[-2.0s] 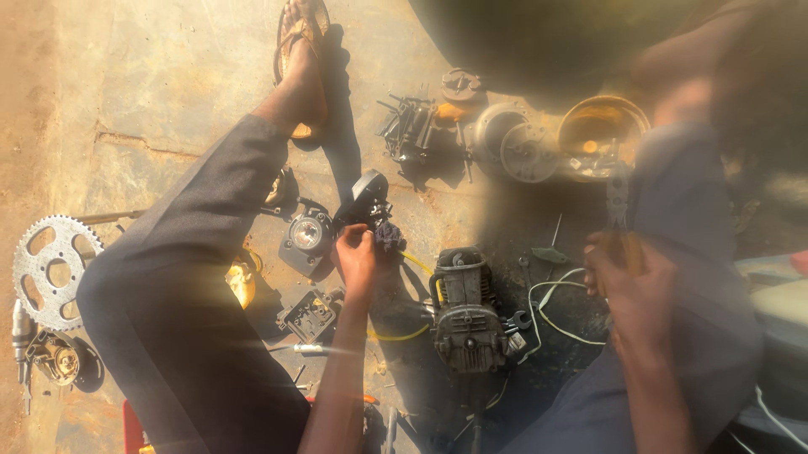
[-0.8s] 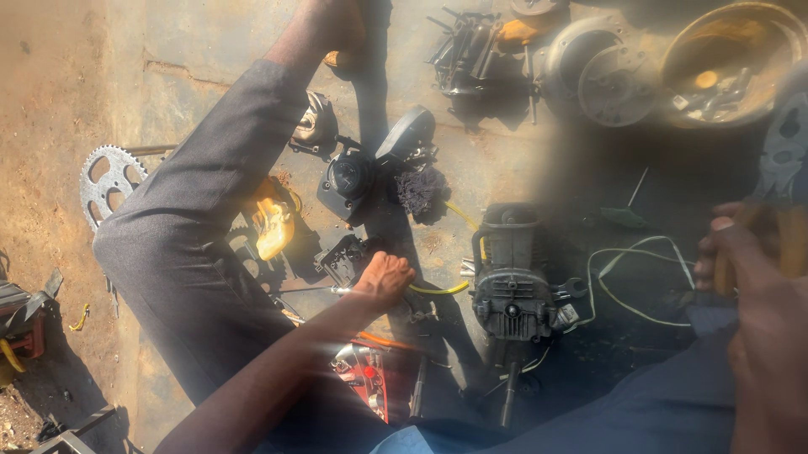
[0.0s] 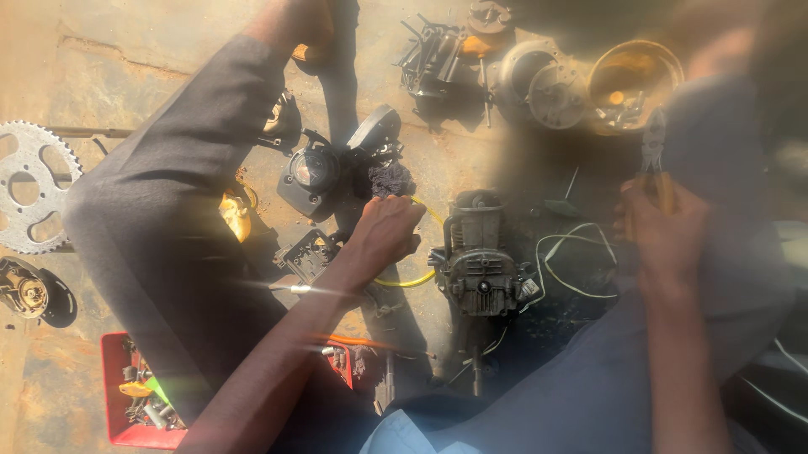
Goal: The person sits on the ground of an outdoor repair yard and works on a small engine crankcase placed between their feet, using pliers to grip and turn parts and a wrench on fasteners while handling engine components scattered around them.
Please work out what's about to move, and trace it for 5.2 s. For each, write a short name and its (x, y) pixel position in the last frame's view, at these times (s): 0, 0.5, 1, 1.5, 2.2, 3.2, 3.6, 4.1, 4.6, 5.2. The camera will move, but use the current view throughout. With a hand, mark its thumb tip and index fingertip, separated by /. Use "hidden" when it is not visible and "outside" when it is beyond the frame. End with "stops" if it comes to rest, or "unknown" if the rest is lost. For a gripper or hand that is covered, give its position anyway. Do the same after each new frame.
yellow-handled pliers: (651, 170) outside (781, 282) (784, 309) (782, 297) (696, 260) (680, 256) (678, 258) (672, 257) (665, 256)
left hand: (411, 235)/(411, 223) (472, 289)/(476, 283) (543, 288)/(532, 276) (529, 304)/(517, 286) (602, 312)/(616, 294) (473, 179)/(498, 131) (469, 182)/(499, 132) (458, 178)/(468, 177) (474, 185)/(478, 181) (470, 186)/(473, 185)
right hand: (627, 184)/(626, 184) (741, 280)/(753, 264) (732, 318)/(722, 291) (727, 338)/(720, 311) (725, 328)/(729, 310) (664, 285)/(671, 275) (649, 280)/(656, 274) (646, 283)/(655, 272) (641, 282)/(649, 267) (637, 281)/(644, 266)

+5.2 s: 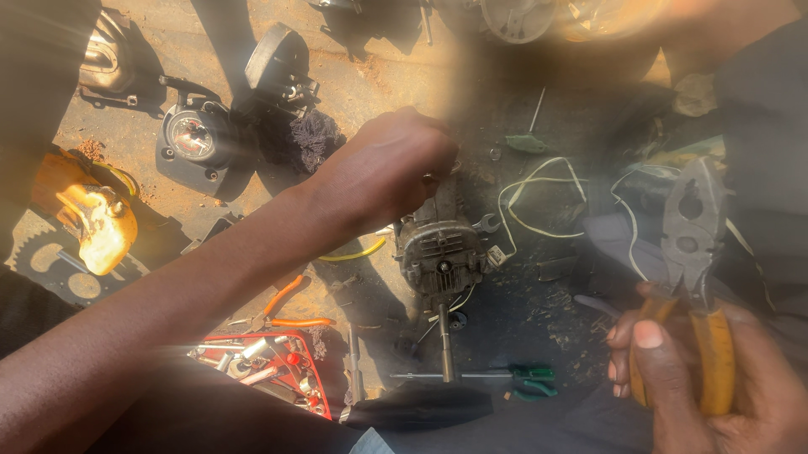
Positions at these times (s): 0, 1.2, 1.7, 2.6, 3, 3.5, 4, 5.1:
yellow-handled pliers: (687, 285) (658, 281) (528, 272) (479, 216) (490, 206) (463, 221) (481, 213) (503, 198)
left hand: (423, 175)/(428, 174) (413, 182)/(448, 168) (419, 182)/(442, 167) (417, 182)/(443, 168) (420, 183)/(444, 166) (420, 184)/(437, 172) (422, 181)/(439, 169) (431, 180)/(443, 174)
right hand: (651, 321)/(656, 293) (626, 317)/(629, 297) (480, 298)/(517, 262) (436, 228)/(467, 227) (439, 229)/(467, 224) (405, 239)/(447, 199) (457, 232)/(472, 215) (441, 225)/(479, 209)

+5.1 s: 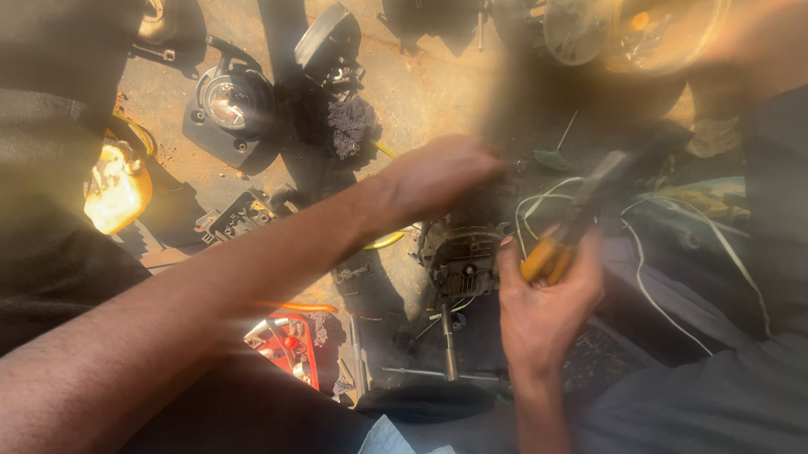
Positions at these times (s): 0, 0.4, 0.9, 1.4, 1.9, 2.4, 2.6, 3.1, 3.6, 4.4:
yellow-handled pliers: (574, 221) (601, 236) (595, 236) (586, 233) (523, 221) (525, 231) (580, 224) (598, 229) (592, 228) (535, 230)
left hand: (482, 189)/(494, 185) (478, 173)/(488, 166) (476, 175)/(484, 173) (468, 183)/(484, 183) (461, 189)/(487, 184) (469, 200)/(497, 190) (488, 193)/(505, 188) (480, 179)/(488, 171) (469, 180)/(479, 180) (474, 197)/(488, 189)
right hand: (506, 237)/(548, 227) (523, 246)/(568, 243) (518, 245)/(564, 242) (514, 242)/(554, 237) (486, 240)/(515, 238) (501, 251)/(523, 249) (525, 237)/(556, 236) (527, 239)/(563, 241) (523, 241)/(558, 237) (487, 243)/(520, 232)

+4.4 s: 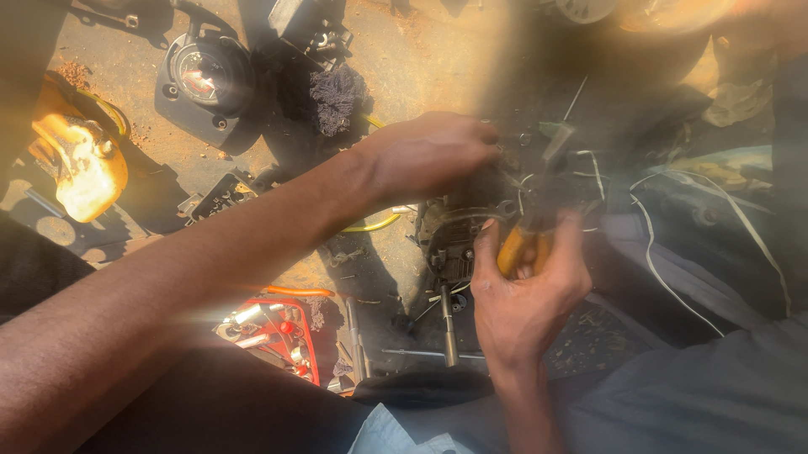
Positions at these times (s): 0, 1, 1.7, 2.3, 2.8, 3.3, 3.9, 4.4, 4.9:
yellow-handled pliers: (537, 208) (587, 215) (592, 214) (553, 224) (598, 241) (596, 216) (598, 217) (594, 216) (590, 216)
thin metal rod: (508, 174) hidden hidden hidden hidden hidden (508, 150) hidden hidden
left hand: (471, 173)/(486, 165) (476, 159)/(490, 156) (475, 153)/(486, 153) (463, 168)/(473, 167) (463, 170)/(469, 168) (479, 147)/(492, 134) (453, 137)/(459, 136) (469, 114)/(482, 110) (478, 107)/(492, 104)
right hand: (484, 223)/(520, 210) (507, 222)/(564, 211) (510, 223)/(559, 219) (500, 225)/(538, 230) (501, 215)/(552, 222) (523, 223)/(564, 218) (520, 226)/(562, 217) stops

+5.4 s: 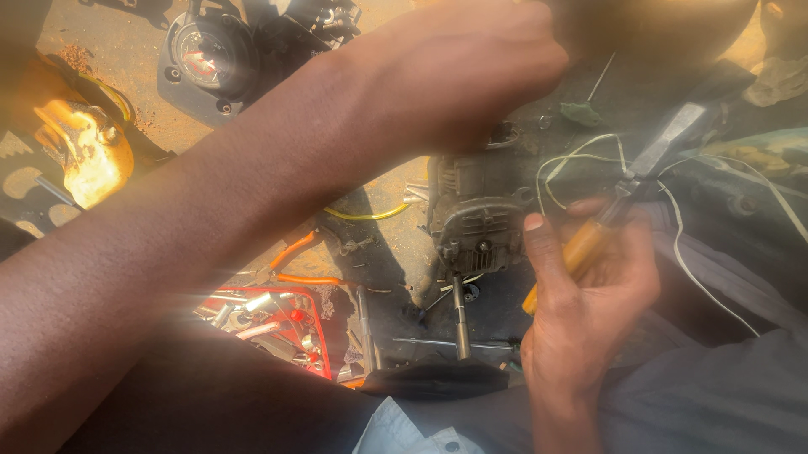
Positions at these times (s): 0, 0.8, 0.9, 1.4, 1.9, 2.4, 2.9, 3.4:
yellow-handled pliers: (614, 208) (625, 213) (648, 225) (723, 288) (756, 295) (767, 309) (745, 298) (620, 214)
left hand: (491, 107)/(511, 94) (534, 126)/(547, 104) (482, 106)/(495, 92) (416, 80)/(434, 56) (464, 55)/(475, 30) (544, 49)/(551, 43) (516, 150)/(524, 136) (432, 155)/(521, 114)
right hand: (528, 220)/(572, 212) (538, 225)/(584, 214) (554, 233)/(604, 223) (740, 276)/(712, 266) (766, 295)/(732, 269) (774, 310)/(737, 285) (746, 299)/(718, 276) (598, 220)/(603, 194)

